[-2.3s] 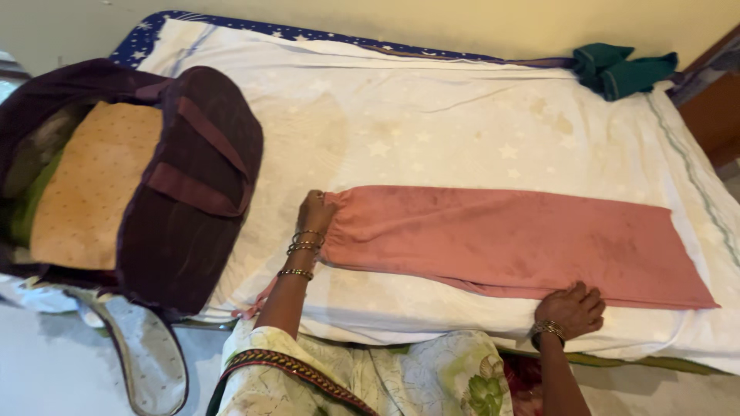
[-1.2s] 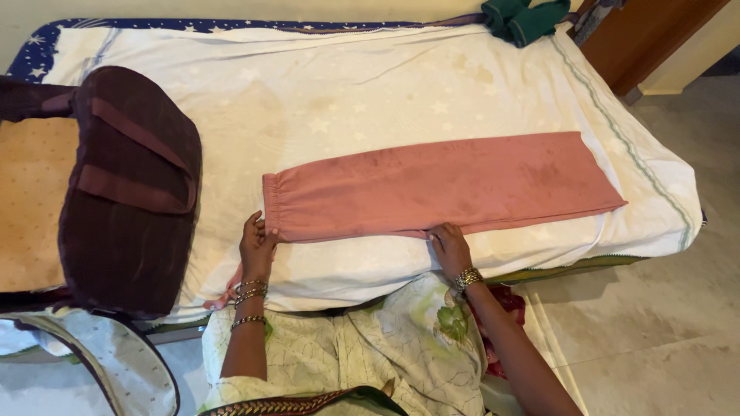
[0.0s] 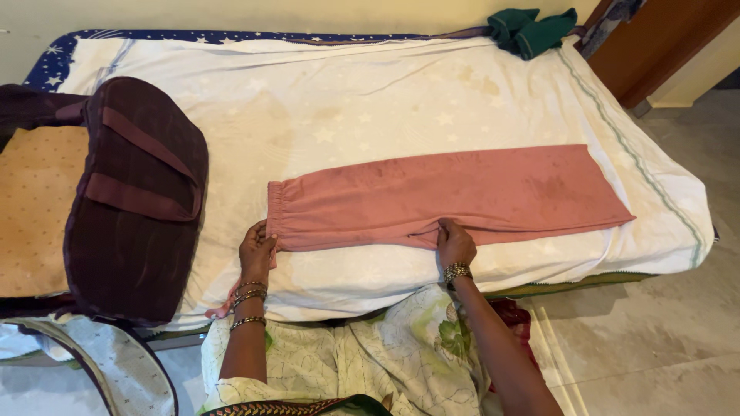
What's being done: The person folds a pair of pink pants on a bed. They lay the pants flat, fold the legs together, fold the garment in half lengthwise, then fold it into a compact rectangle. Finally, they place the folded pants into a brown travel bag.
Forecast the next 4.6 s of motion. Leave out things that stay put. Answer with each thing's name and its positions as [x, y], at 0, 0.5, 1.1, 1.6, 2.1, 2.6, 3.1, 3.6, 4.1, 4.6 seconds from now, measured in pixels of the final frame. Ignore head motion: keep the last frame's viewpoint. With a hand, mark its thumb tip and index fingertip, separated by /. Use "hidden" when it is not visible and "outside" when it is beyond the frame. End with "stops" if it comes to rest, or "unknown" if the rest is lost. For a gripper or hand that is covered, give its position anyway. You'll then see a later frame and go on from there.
pink pants: [449, 196] [447, 194] [448, 194] [446, 196] [439, 199] [438, 199] [435, 201] [443, 195] [498, 193] [499, 190]
left hand: [276, 235]/[270, 221] [277, 235]/[270, 220] [276, 236]/[269, 221] [271, 236]/[261, 222] [269, 237]/[261, 224] [268, 238]/[259, 225] [268, 240]/[261, 229] [301, 203]/[277, 201] [481, 218]/[477, 202] [417, 240]/[410, 213]
right hand: [442, 229]/[443, 222] [445, 232]/[445, 230] [442, 231]/[441, 223] [451, 247]/[447, 242] [392, 275]/[388, 243] [479, 238]/[498, 220] [475, 238]/[486, 218] [410, 258]/[419, 224] [419, 260]/[423, 249] [437, 249]/[432, 233]

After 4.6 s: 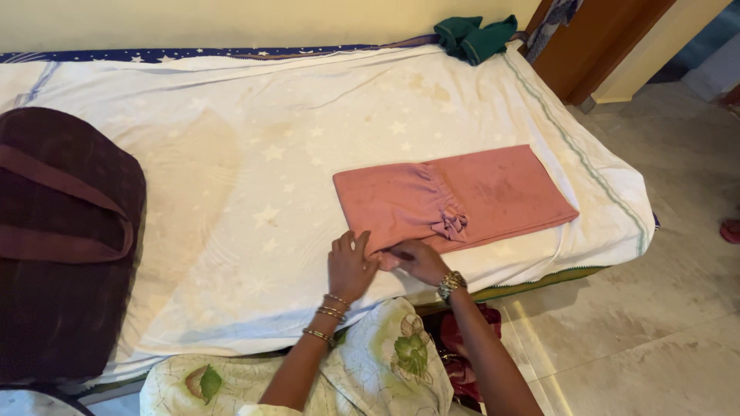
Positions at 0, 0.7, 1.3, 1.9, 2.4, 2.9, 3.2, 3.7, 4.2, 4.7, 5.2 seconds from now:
pink pants: [453, 202] [453, 203] [389, 233] [351, 247] [349, 245] [351, 248] [349, 246] [354, 253] [350, 247] [348, 247] [344, 248]
left hand: [374, 260]/[365, 232] [362, 257]/[368, 237] [265, 259]/[273, 248] [241, 293]/[230, 272] [349, 260]/[324, 225] [346, 257]/[331, 225] [330, 250]/[319, 225] [336, 279]/[318, 244] [340, 292]/[318, 252] [273, 292]/[265, 264] [276, 292]/[267, 266]
right hand: [396, 265]/[391, 249] [414, 257]/[413, 243] [358, 287]/[352, 280] [432, 252]/[442, 230] [430, 250]/[441, 228] [428, 251]/[440, 229] [426, 248]/[441, 231] [293, 233]/[301, 205] [294, 224]/[300, 199] [282, 262]/[282, 238] [354, 287]/[355, 279]

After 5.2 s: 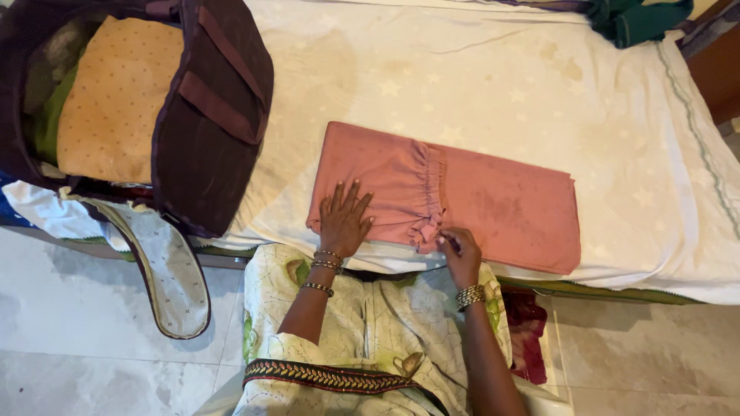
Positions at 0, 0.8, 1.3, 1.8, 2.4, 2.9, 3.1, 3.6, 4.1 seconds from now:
pink pants: [446, 198] [449, 201] [443, 199] [444, 198] [389, 185] stops
left hand: [372, 220]/[370, 194] [373, 220]/[371, 194] [372, 219]/[370, 193] [371, 219]/[369, 192] [350, 204]/[345, 184] [330, 200]/[308, 182] [324, 218]/[308, 205] [385, 210]/[377, 180] [380, 211]/[371, 180]
right hand: [443, 237]/[446, 230] [485, 226]/[504, 208] [549, 240]/[561, 235] [546, 257]/[552, 257] [361, 181]/[367, 177] [385, 211]/[394, 192] [406, 225]/[414, 201] [397, 209]/[405, 184] [395, 190]/[405, 167]

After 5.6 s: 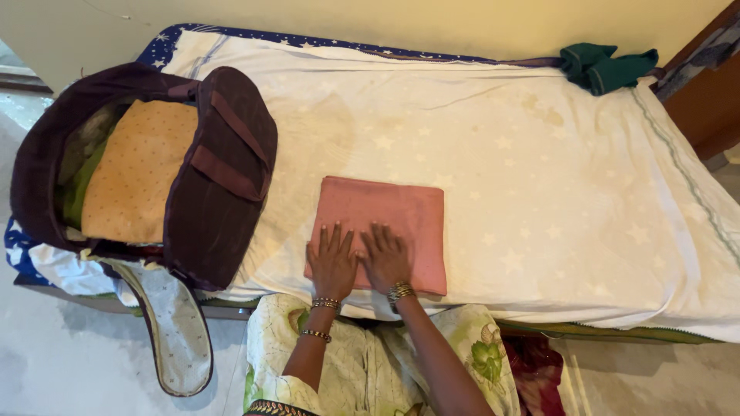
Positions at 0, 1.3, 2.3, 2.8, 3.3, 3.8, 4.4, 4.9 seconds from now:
pink pants: [378, 233] [381, 235] [383, 256] [388, 261] [397, 257] [440, 140] [397, 221] [401, 223]
left hand: [353, 256]/[350, 233] [360, 312]/[346, 297] [327, 275]/[333, 267] [327, 275]/[326, 267] [344, 274]/[349, 264] [360, 168]/[362, 160] [334, 268]/[343, 259] [360, 289]/[345, 267]
right hand: [359, 254]/[364, 230] [435, 294]/[454, 277] [422, 326]/[430, 329] [369, 217]/[386, 189] [439, 212]/[433, 186] [506, 141]/[512, 127] [470, 262]/[463, 251] [464, 268]/[464, 269]

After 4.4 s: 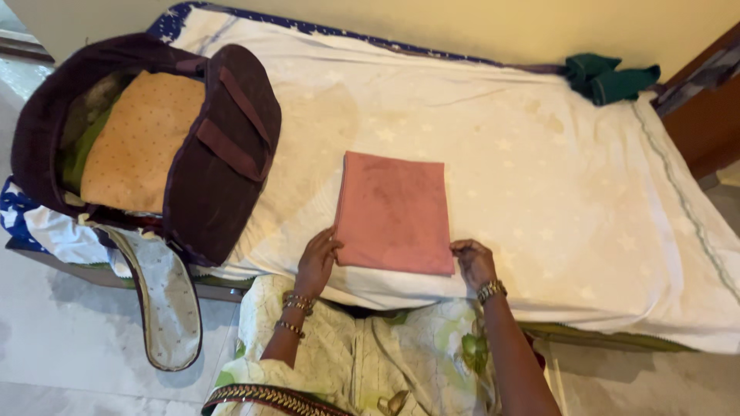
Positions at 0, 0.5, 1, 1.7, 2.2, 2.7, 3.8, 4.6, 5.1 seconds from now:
left hand: [329, 255]/[338, 246] [353, 277]/[340, 254] [334, 265]/[330, 256] [340, 258]/[336, 257] [373, 244]/[360, 218] [385, 220]/[378, 192] [396, 214]/[393, 186] stops
right hand: [461, 257]/[455, 246] [455, 263]/[455, 264] [451, 266]/[457, 266] [449, 275]/[455, 267] [431, 246]/[446, 227] [412, 211]/[433, 191] [424, 193]/[445, 177] [426, 193]/[450, 176] [394, 202]/[410, 175]

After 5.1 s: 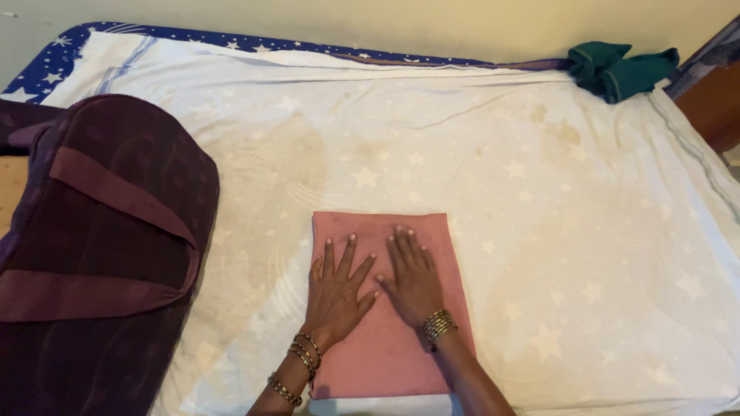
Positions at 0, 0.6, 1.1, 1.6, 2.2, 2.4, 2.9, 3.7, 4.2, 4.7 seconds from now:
left hand: [378, 293]/[372, 254] [379, 291]/[374, 253] [420, 292]/[398, 241] [400, 281]/[387, 237] [356, 252]/[334, 221] [357, 252]/[336, 221] [403, 284]/[385, 242] [398, 289]/[385, 249] stops
right hand: [374, 274]/[391, 234] [390, 264]/[409, 228] stops

